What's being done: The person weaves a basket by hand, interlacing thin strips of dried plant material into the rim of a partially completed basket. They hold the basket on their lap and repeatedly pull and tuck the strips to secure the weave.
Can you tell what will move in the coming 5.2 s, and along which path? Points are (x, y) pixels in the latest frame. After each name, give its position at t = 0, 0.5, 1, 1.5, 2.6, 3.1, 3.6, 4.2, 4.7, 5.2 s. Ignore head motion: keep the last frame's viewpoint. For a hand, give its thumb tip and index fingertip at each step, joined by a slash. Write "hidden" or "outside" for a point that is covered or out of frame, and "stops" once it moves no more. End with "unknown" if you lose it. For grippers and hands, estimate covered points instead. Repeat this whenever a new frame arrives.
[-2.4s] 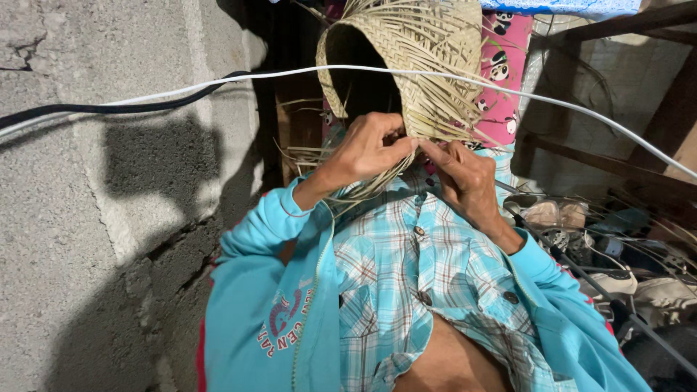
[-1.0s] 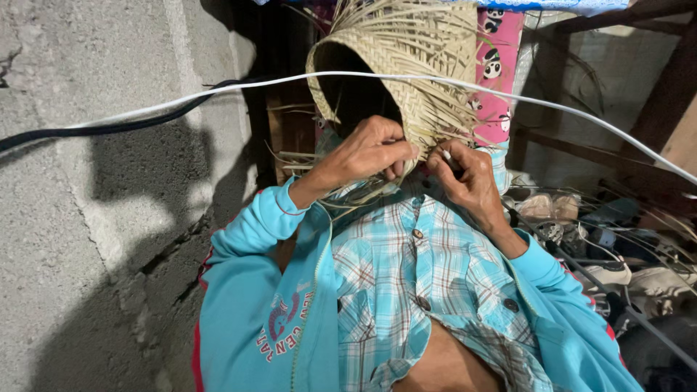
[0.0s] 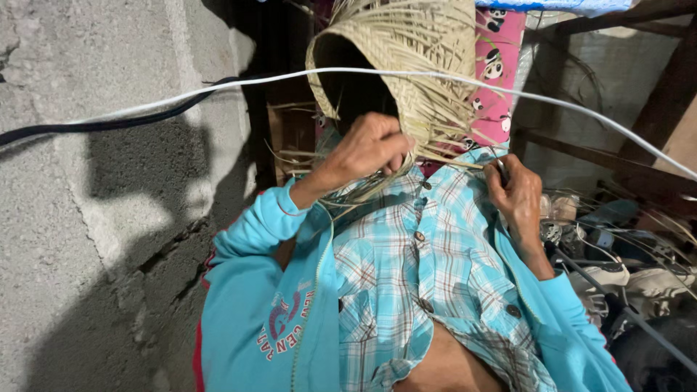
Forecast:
thin metal weaving pick: (502, 171) (480, 179) (476, 179) (471, 174) (464, 164) (465, 165) (464, 167) (458, 160) (459, 161) (472, 172)
left hand: (412, 138)/(408, 151) (408, 147)/(402, 148) (413, 143)/(403, 150) (411, 137)/(406, 140) (398, 143)/(412, 135) (391, 210)/(394, 213) (370, 215)/(363, 203) (404, 144)/(402, 140) (403, 142)/(404, 136) (421, 144)/(401, 146)
right hand: (492, 165)/(496, 164) (458, 181)/(438, 149) (450, 178)/(430, 148) (439, 174)/(422, 148) (434, 154)/(435, 144) (433, 147)/(437, 142) (427, 151)/(432, 144) (431, 149)/(431, 145) (435, 147)/(435, 146) (440, 161)/(430, 143)

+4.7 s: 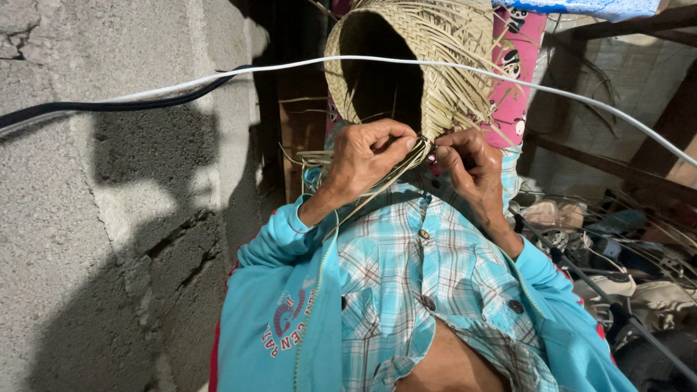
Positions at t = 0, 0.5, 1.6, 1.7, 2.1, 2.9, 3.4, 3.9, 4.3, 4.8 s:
thin metal weaving pick: (466, 161) (479, 173) hidden hidden hidden hidden hidden hidden hidden hidden
left hand: (410, 141)/(411, 134) (428, 143)/(408, 145) (422, 146)/(420, 146) (423, 145)/(415, 149) (418, 151)/(411, 154) (459, 188)/(470, 180) (418, 117)/(417, 110) (446, 173)/(442, 162) (438, 158)/(431, 150) (440, 152)/(431, 128)
right hand: (442, 147)/(442, 146) (446, 161)/(437, 142) (479, 191)/(459, 157) (488, 194)/(473, 159) (523, 195)/(509, 163) (520, 184)/(508, 151) (521, 175)/(519, 146) (518, 180)/(515, 152) (526, 188)/(525, 157) (531, 186)/(533, 157)

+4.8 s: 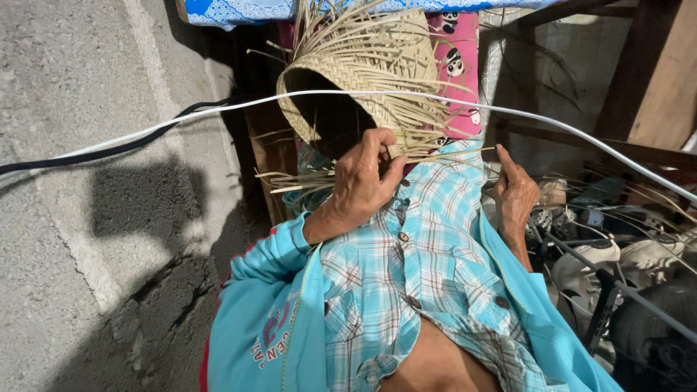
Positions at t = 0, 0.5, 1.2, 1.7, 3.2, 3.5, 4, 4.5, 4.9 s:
thin metal weaving pick: hidden hidden hidden hidden (481, 148) (416, 185) hidden hidden hidden
left hand: (404, 157)/(390, 137) (400, 165)/(394, 147) (390, 147)/(389, 135) (395, 151)/(394, 136) (392, 157)/(374, 130) (391, 155)/(377, 130) (399, 158)/(367, 108) (384, 162)/(366, 108) (384, 148)/(366, 103)
right hand: (506, 174)/(502, 147) (513, 171)/(509, 143) (542, 155)/(545, 139) (508, 153)/(505, 149) (475, 145)/(467, 135) (409, 185)/(401, 169) (438, 140)/(438, 131) (416, 119)/(416, 116) (410, 134)/(410, 132)

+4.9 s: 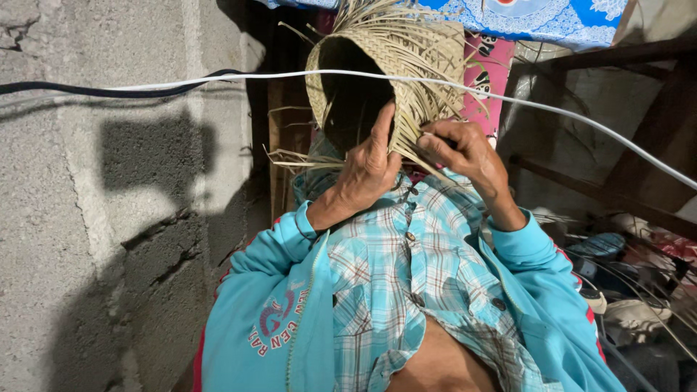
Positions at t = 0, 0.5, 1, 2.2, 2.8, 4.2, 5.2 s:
left hand: (394, 149)/(386, 102) (398, 122)/(387, 79) (397, 122)/(400, 112) (389, 120)/(384, 113) (391, 123)/(385, 121) (358, 123)/(358, 102) (336, 91)/(275, 71)
right hand: (422, 139)/(421, 138) (419, 178)/(426, 177) (480, 149)/(470, 151) (426, 107)/(419, 112) (413, 129)/(416, 115) (421, 120)/(413, 124) (418, 118)/(406, 123)

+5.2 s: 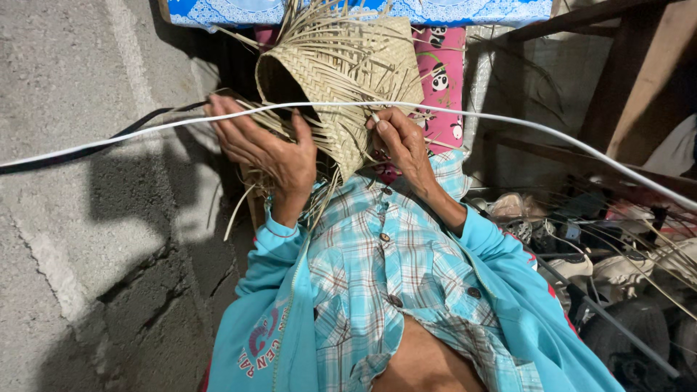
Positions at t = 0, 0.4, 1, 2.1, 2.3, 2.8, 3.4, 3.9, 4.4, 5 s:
thin metal weaving pick: (381, 124) (393, 132) (423, 162) (412, 164) (414, 164) (413, 159) (414, 160) (398, 156) stops
left hand: (295, 109)/(227, 101) (333, 113)/(330, 123) (340, 116)/(343, 125) (345, 127)/(357, 130) (345, 129)/(340, 147) (341, 141)/(330, 138) (346, 150)/(353, 142) (343, 137)/(337, 134) (341, 137)/(339, 139) (360, 135)/(342, 135)
right hand: (380, 123)/(371, 129) (394, 136)/(388, 120) (402, 166)/(371, 134) (384, 162)/(365, 138) (385, 157)/(367, 137) (391, 162)/(370, 135) (389, 161)/(369, 134) (389, 156)/(373, 136) (383, 147)/(378, 139) (382, 151)/(374, 140)

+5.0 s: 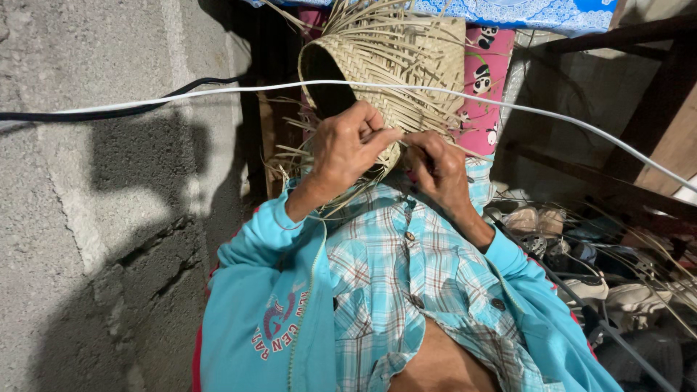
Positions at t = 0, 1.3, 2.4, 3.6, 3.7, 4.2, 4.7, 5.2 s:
thin metal weaving pick: (431, 159) (460, 175) (455, 168) (446, 160) (445, 160) (446, 162) (444, 161) (439, 159)
left hand: (396, 131)/(377, 129) (395, 145)/(390, 146) (388, 122)/(392, 129) (377, 123)/(374, 115) (373, 121)/(358, 105) (406, 145)/(410, 130) (405, 155)/(398, 147) (388, 131)/(383, 128)
right hand: (414, 151)/(408, 138) (439, 182)/(419, 146) (435, 165)/(411, 135) (419, 151)/(408, 133) (418, 156)/(409, 131) (419, 161)/(412, 141) (416, 145)/(412, 128) (416, 142)/(415, 137)

